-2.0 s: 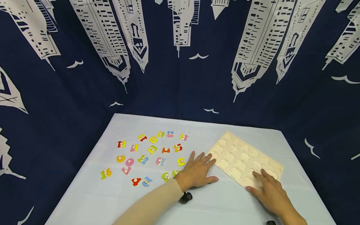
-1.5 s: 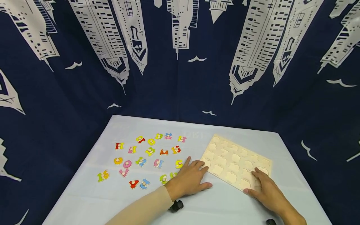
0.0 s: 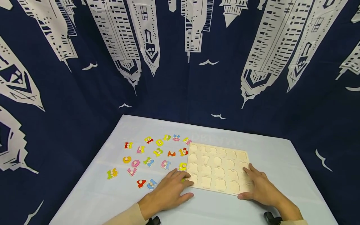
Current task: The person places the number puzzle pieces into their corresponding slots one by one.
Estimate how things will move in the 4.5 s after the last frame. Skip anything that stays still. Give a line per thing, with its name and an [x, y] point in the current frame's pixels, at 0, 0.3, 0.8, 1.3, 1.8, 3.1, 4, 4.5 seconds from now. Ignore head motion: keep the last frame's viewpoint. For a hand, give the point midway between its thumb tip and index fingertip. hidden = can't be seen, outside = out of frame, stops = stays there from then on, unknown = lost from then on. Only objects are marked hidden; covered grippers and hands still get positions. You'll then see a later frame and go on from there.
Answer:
pink number 0 piece: [135, 163] [135, 163] [135, 163] [136, 163] [143, 160] [194, 151] [195, 148] [195, 147]
left hand: [197, 188] [180, 174] [145, 163] [141, 164] [147, 160] [199, 150] stops

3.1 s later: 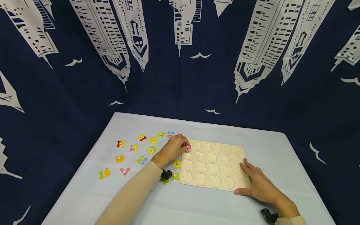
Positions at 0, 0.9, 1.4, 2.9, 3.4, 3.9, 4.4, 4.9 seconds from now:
orange number 1 piece: [165, 151] [165, 151] [165, 151] [165, 151] [165, 151] [167, 151] [178, 150] [191, 148]
left hand: [193, 147] [193, 144] [194, 145] [172, 143] [170, 150] [172, 152] [183, 148] [198, 147]

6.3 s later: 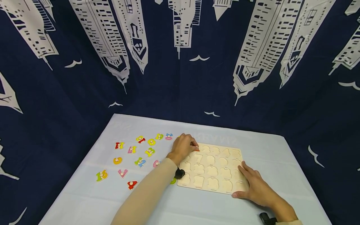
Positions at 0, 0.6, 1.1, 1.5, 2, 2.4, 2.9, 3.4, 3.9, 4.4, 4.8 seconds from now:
blue number 2 piece: [143, 185] [143, 185] [143, 185] [143, 185] [143, 185] [144, 184] [146, 182] [148, 180] [170, 161] [193, 152] [205, 151]
left hand: [202, 148] [197, 145] [179, 152] [163, 168] [151, 187] [150, 187] [151, 183] [153, 179] [174, 163] [198, 151] [209, 150]

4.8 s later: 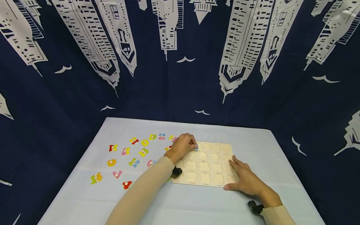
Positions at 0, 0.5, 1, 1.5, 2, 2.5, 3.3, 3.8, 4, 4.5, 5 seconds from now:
green number 3 piece: [156, 179] [156, 179] [156, 179] [156, 179] [156, 179] [157, 180] [161, 177] [186, 159] [196, 155] [204, 152] [206, 148]
left hand: [200, 146] [203, 146] [202, 146] [198, 146] [176, 165] [162, 181] [167, 176] [191, 157] [200, 153] [209, 149] [212, 147]

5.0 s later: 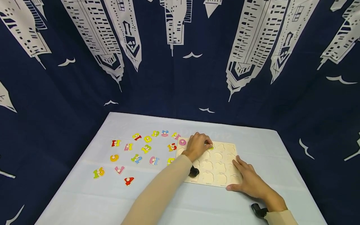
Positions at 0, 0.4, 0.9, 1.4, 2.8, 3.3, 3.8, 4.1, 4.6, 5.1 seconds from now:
red number 4 piece: [129, 181] [129, 181] [129, 181] hidden [130, 181] [131, 181] [150, 170] [171, 157] [206, 146] [220, 147]
left hand: [216, 146] [217, 146] [215, 145] [195, 146] [135, 182] [136, 181] [155, 171] [176, 159] [211, 146] [224, 147]

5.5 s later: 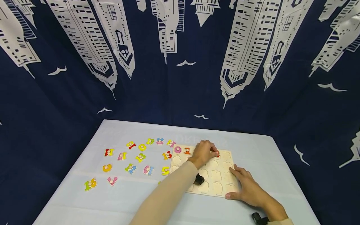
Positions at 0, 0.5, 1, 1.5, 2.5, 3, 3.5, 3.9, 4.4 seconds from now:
yellow number 5 piece: [165, 171] [165, 171] [165, 171] [165, 171] [165, 171] [165, 171] [165, 171] [166, 170] [186, 163]
left hand: [221, 153] [222, 154] [222, 155] [213, 155] [146, 179] [153, 180] [170, 169] [171, 168] [190, 162]

